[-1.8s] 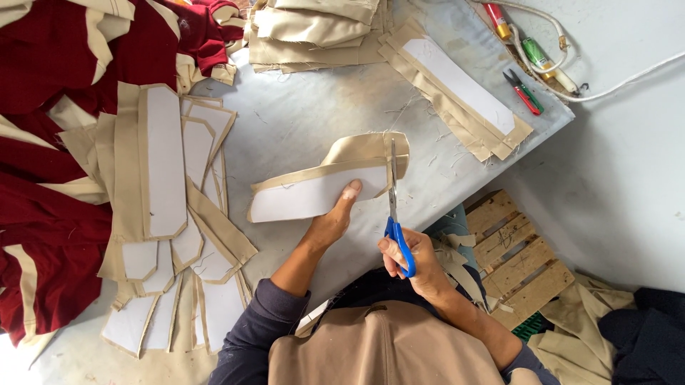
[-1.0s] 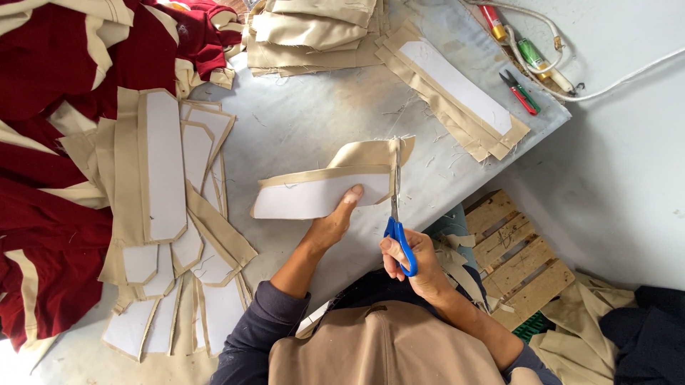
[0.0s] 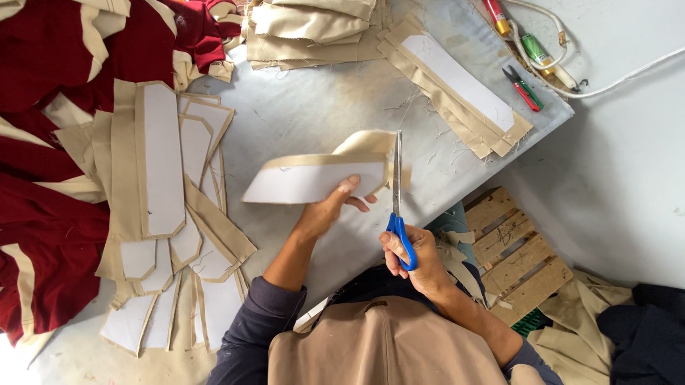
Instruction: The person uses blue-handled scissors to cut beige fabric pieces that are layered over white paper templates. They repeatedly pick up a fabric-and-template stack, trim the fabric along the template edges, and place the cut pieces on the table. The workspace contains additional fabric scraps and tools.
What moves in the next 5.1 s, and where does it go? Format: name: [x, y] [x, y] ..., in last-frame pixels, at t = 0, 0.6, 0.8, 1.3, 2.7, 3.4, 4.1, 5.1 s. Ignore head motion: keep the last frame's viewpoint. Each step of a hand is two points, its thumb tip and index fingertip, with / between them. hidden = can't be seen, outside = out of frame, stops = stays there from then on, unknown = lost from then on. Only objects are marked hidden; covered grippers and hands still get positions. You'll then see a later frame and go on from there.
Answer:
blue-handled scissors: [396, 211] [380, 232] [379, 232] [380, 231] [431, 177] [399, 184] [608, 252] [559, 258]
beige collar piece with white template: [323, 175] [272, 153] [269, 152] [270, 152] [287, 176] [268, 141] [318, 169] [356, 108]
beige fabric offcut strip: [406, 174] [406, 174] [406, 174] [406, 174] [406, 174] [406, 226] [566, 270] hidden
left hand: [360, 177]/[368, 177] [320, 161]/[333, 163] [319, 165]/[332, 163] [322, 167]/[335, 161] [319, 192]/[349, 213] [296, 161]/[305, 165] [287, 188]/[299, 172] [347, 59]/[337, 54]
right hand: [381, 235]/[387, 252] [376, 266]/[388, 268] [376, 267]/[388, 269] [375, 262]/[389, 266] [412, 209]/[420, 209] [408, 204]/[420, 203] [576, 274]/[588, 269] [537, 275]/[543, 271]

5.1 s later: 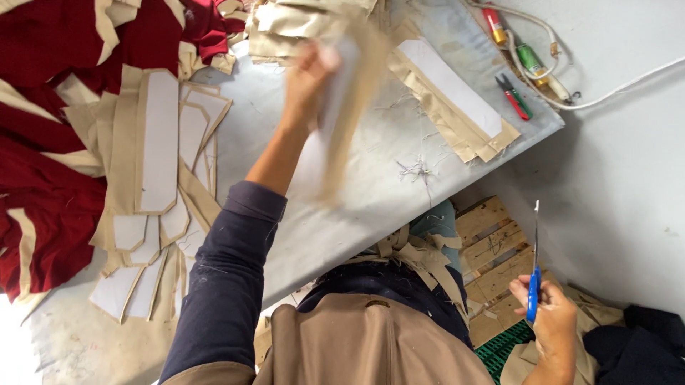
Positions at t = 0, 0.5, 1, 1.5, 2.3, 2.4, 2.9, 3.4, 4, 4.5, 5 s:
blue-handled scissors: [535, 268] [437, 240] [416, 248] [448, 248] [415, 254] [406, 252] [372, 218] [378, 217] stops
beige collar piece with white template: [340, 107] [342, 114] [240, 135] [284, 176] [297, 161] [304, 152] [298, 147] [307, 151] [308, 153] [321, 158] [319, 159]
left hand: [332, 59]/[324, 55] [296, 122]/[292, 123] [211, 82]/[237, 78] [294, 198]/[287, 183] [330, 155]/[337, 161] [330, 144]/[338, 147] [310, 148]/[324, 138] [319, 153]/[331, 144] [318, 155]/[327, 141] [333, 165]/[336, 152] [329, 164]/[337, 154]
right hand: [512, 284]/[519, 281] [426, 272]/[429, 264] [406, 277]/[408, 274] [429, 276]/[429, 273] [403, 284]/[408, 276] [392, 281]/[398, 270] [354, 248]/[360, 244] [363, 248]/[369, 250] stops

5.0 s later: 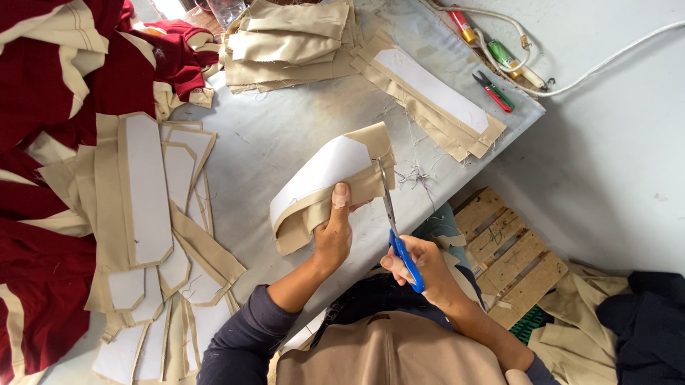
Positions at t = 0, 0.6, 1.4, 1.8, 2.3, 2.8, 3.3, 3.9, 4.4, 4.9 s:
blue-handled scissors: [393, 228] [398, 223] [406, 223] [404, 225] [402, 225] [394, 229] [405, 228] stops
beige collar piece with white template: [326, 180] [337, 187] [346, 194] [343, 193] [342, 190] [325, 183] [333, 177] stops
left hand: [338, 183]/[344, 171] [355, 189]/[355, 179] [371, 209]/[363, 184] [370, 206]/[356, 181] [371, 204]/[361, 182] [342, 189]/[342, 174] [357, 183]/[365, 169] [366, 187]/[373, 171] [364, 187]/[372, 172] [357, 184]/[363, 170]

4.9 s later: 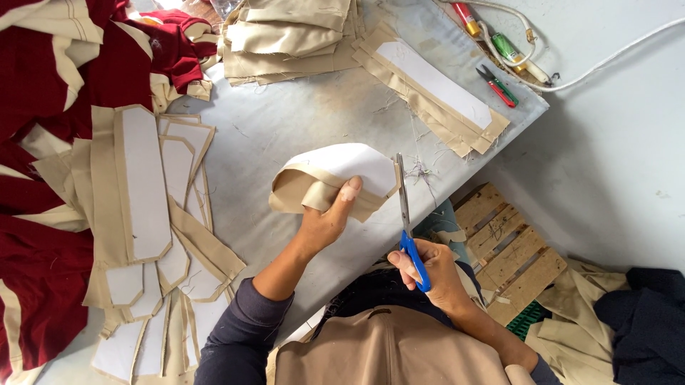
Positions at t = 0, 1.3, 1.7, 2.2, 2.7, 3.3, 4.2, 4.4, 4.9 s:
blue-handled scissors: [407, 227] [399, 249] [398, 248] [412, 243] [447, 226] [525, 245] [514, 209] [459, 238] [435, 241]
beige collar piece with white template: [333, 174] [296, 167] [292, 168] [199, 151] [109, 202] stops
beige collar piece with white template: [431, 88] [431, 88] [431, 88] [431, 88] [431, 88] [431, 88] [461, 138] [457, 148] [457, 148]
tangle of loose threads: [421, 171] [421, 171] [421, 171] [421, 171] [421, 171] [417, 173] [453, 279] [438, 294] [436, 298]
left hand: [356, 182]/[362, 168] [323, 174]/[330, 173] [317, 170]/[327, 169] [226, 178]/[213, 161] [230, 229]/[227, 207] [418, 202]/[422, 173] [455, 282]/[452, 279] [440, 295]/[439, 296] [434, 300]/[432, 298]
right hand: [389, 256]/[401, 269] [393, 283]/[406, 287] [393, 281]/[406, 288] [404, 273]/[417, 284] [429, 251]/[442, 264] [500, 260]/[505, 275] [483, 234]/[484, 238] [451, 269]/[451, 262] [437, 270]/[441, 282]

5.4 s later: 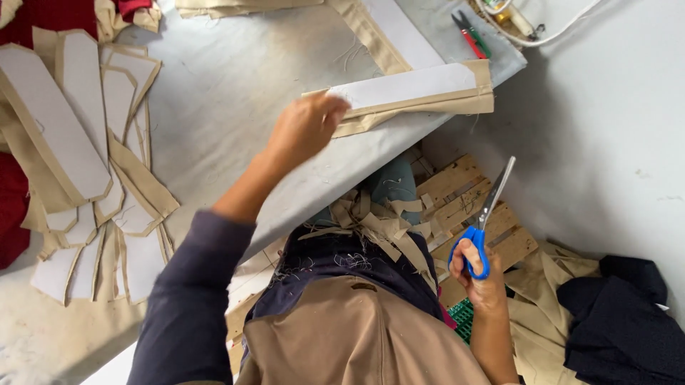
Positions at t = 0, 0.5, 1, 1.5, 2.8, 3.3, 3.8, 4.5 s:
blue-handled scissors: [482, 221] [478, 251] [425, 229] [399, 229] [315, 225] [300, 221] [303, 221] [298, 216]
beige collar piece with white template: [401, 95] [397, 103] [269, 137] [279, 116] [322, 117] [313, 122] [321, 123] [324, 125]
left hand: [342, 119]/[347, 110] [353, 103]/[340, 103] [202, 124]/[222, 116] [233, 107]/[240, 99] [271, 164]/[261, 129] [269, 175]/[255, 136] [267, 174]/[254, 135] [271, 181]/[254, 136]
right hand: [461, 237]/[455, 253] [459, 266]/[453, 279] [409, 252]/[409, 262] [383, 254]/[386, 260] [310, 251]/[316, 265] [293, 246]/[304, 260] [295, 247]/[308, 260] [290, 240]/[300, 253]

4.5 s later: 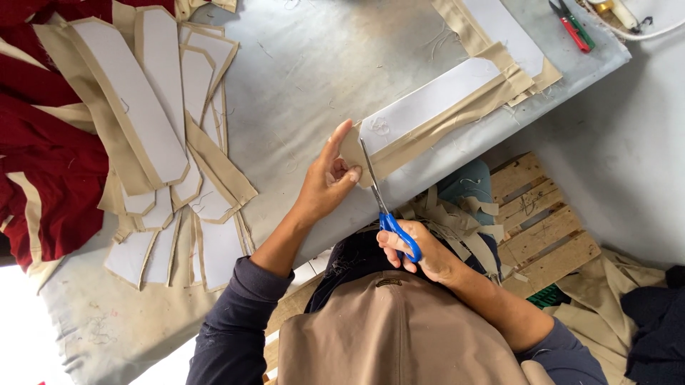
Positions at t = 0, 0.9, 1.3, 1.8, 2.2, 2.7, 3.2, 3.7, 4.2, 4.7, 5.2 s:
blue-handled scissors: [382, 207] [387, 207] [386, 210] [382, 206] [377, 203] [373, 196] [372, 199] [370, 193] [368, 193] [397, 183] [468, 212]
left hand: [357, 170]/[345, 122] [357, 173]/[347, 123] [345, 155]/[337, 123] [340, 147]/[330, 124] [346, 152]/[327, 123] [345, 155]/[328, 125] [343, 155]/[328, 128] [344, 160]/[330, 134] [343, 161]/[331, 134] [305, 133]/[302, 113] [402, 127]/[395, 120]
right hand: [376, 232]/[382, 246] [379, 234]/[392, 248] [379, 238]/[392, 249] [374, 232]/[387, 245] [374, 226]/[379, 242] [368, 220]/[379, 236] [369, 226]/[381, 241] [369, 214]/[376, 234] [366, 211]/[372, 233] [392, 211]/[393, 230] [457, 235]/[447, 253]

